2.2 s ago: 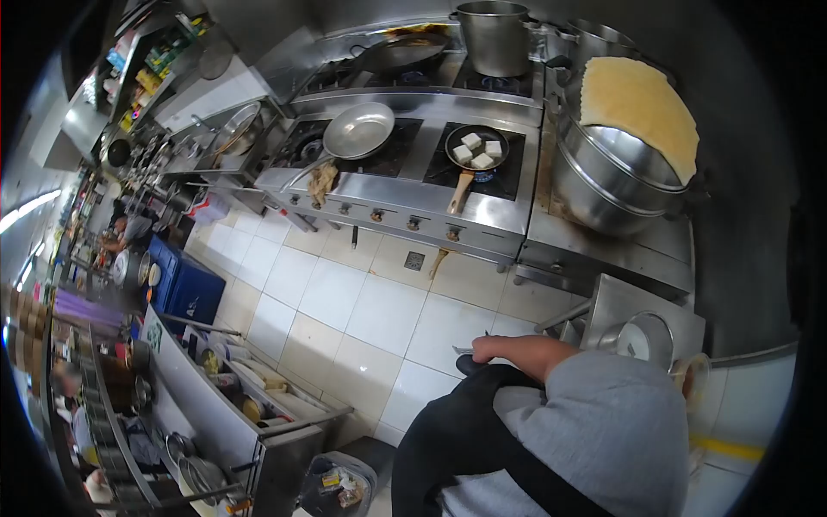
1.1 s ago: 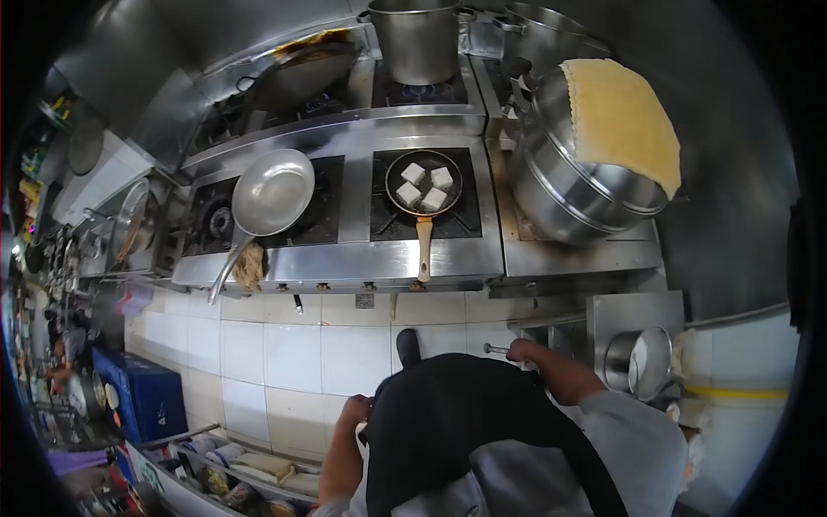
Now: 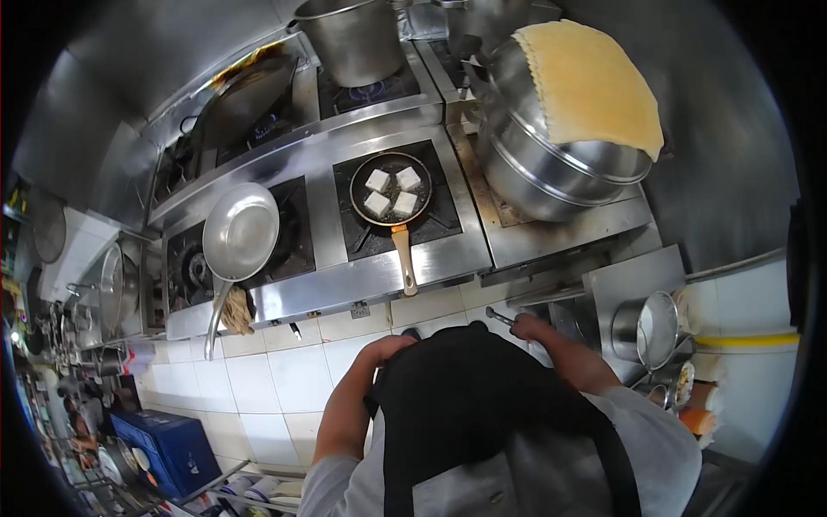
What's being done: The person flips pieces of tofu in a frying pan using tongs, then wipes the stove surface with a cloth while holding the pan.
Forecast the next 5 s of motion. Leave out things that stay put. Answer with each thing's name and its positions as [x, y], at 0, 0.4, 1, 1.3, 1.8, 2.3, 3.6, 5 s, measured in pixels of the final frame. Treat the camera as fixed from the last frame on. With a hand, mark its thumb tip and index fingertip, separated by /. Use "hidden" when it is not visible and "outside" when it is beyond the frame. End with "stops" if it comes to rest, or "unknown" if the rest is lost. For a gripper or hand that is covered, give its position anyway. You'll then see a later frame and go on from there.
metal tongs: [504, 319] [517, 324] [503, 315] [498, 310] hidden hidden hidden [432, 477]
left hand: [415, 352]/[420, 350] [430, 359]/[435, 351] [423, 339]/[425, 343] [378, 388]/[379, 387] [383, 371]/[382, 371] [355, 396]/[358, 400] outside/[478, 514] [486, 508]/[489, 506]
right hand: [514, 331]/[518, 331] [527, 333]/[530, 336] [525, 330]/[526, 328] [521, 329]/[523, 325] [521, 335]/[526, 332] [502, 343]/[507, 343] [430, 433]/[426, 424] [444, 475]/[443, 466]

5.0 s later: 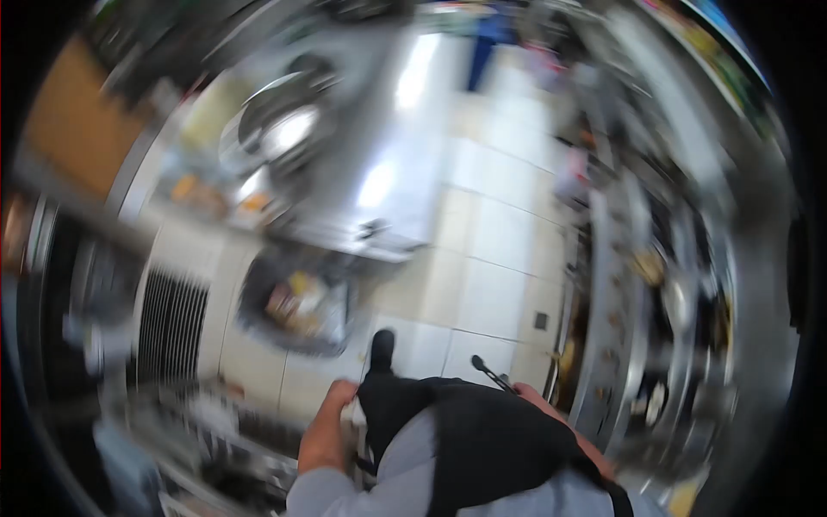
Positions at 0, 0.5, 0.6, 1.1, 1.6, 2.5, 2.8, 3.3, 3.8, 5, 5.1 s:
metal tongs: [495, 377] [544, 442] [547, 446] [547, 458] [558, 446] [552, 445] [541, 469] [544, 481] hidden hidden hidden
crumpled tan cloth: [647, 268] [647, 268] [647, 268] [647, 268] [647, 268] [642, 336] [620, 422] [633, 383] [646, 324] stops
left hand: [355, 391]/[353, 392] [482, 350]/[477, 349] [514, 355]/[507, 354] [562, 361]/[556, 355] [589, 332]/[587, 330] [645, 350]/[654, 343] [622, 431]/[631, 428] [634, 400]/[643, 395] [654, 339]/[660, 330] [601, 358]/[594, 353] [599, 358]/[592, 353]
right hand: [508, 396]/[510, 394] [540, 451]/[534, 452] [543, 455]/[536, 456] [542, 465]/[534, 465] [553, 453]/[547, 455] [545, 467]/[534, 470] [535, 481]/[527, 482] [538, 493]/[531, 493] [536, 463]/[525, 464] [545, 459]/[536, 460] [549, 460]/[540, 461]

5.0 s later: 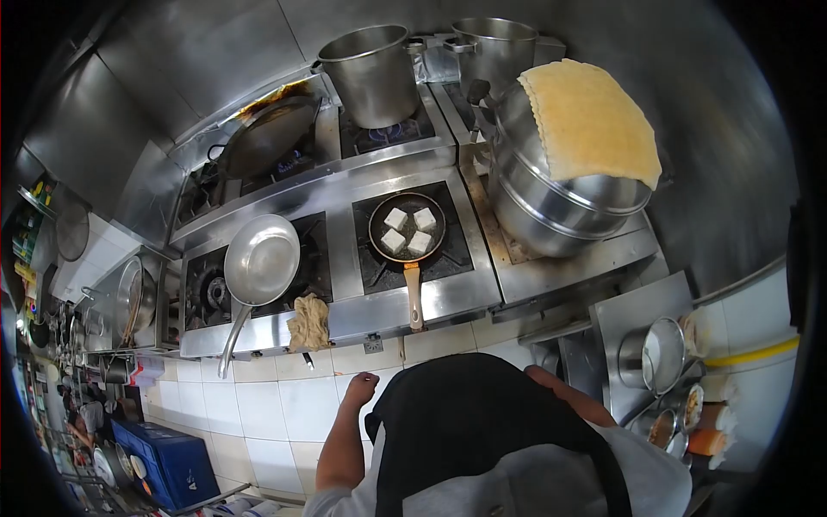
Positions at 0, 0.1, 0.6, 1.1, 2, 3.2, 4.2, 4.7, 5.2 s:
left hand: [376, 378]/[375, 382] [377, 378]/[376, 381] [375, 407]/[375, 401] [379, 397]/[376, 398] [381, 401]/[382, 397] stops

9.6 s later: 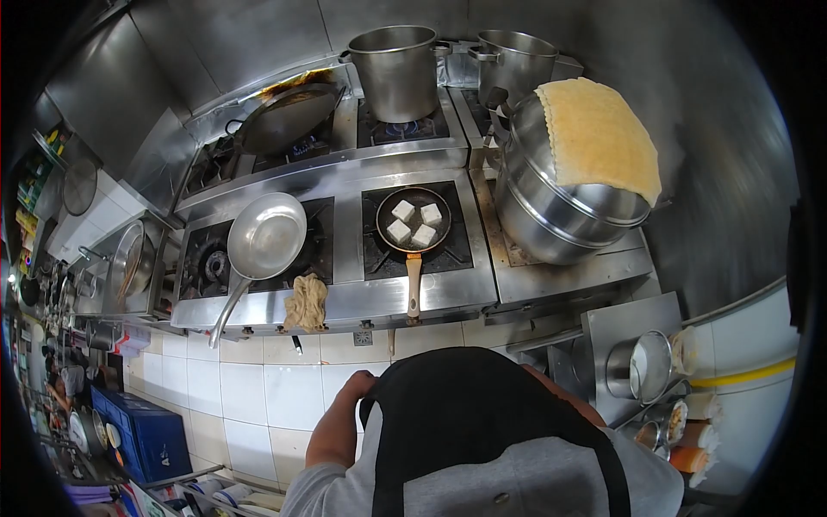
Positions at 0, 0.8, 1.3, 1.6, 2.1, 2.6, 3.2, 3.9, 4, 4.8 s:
right hand: [507, 377]/[511, 377] [508, 376]/[511, 377] [507, 374]/[510, 375] [509, 373]/[512, 377] [508, 373]/[510, 376] [509, 373]/[511, 376] [508, 373]/[510, 375] [505, 373]/[508, 373] [505, 374]/[508, 373] [492, 313]/[502, 316]

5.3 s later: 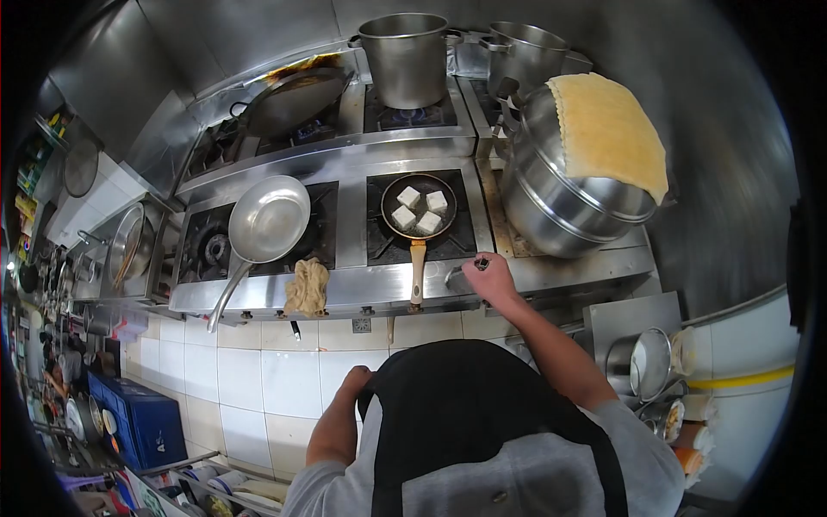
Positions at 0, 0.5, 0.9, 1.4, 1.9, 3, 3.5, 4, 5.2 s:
metal tongs: [465, 268] [459, 265] [454, 264] [455, 257] stops
right hand: [469, 264]/[476, 272] [462, 260]/[469, 268] [448, 263]/[455, 269] [451, 256]/[458, 264] stops

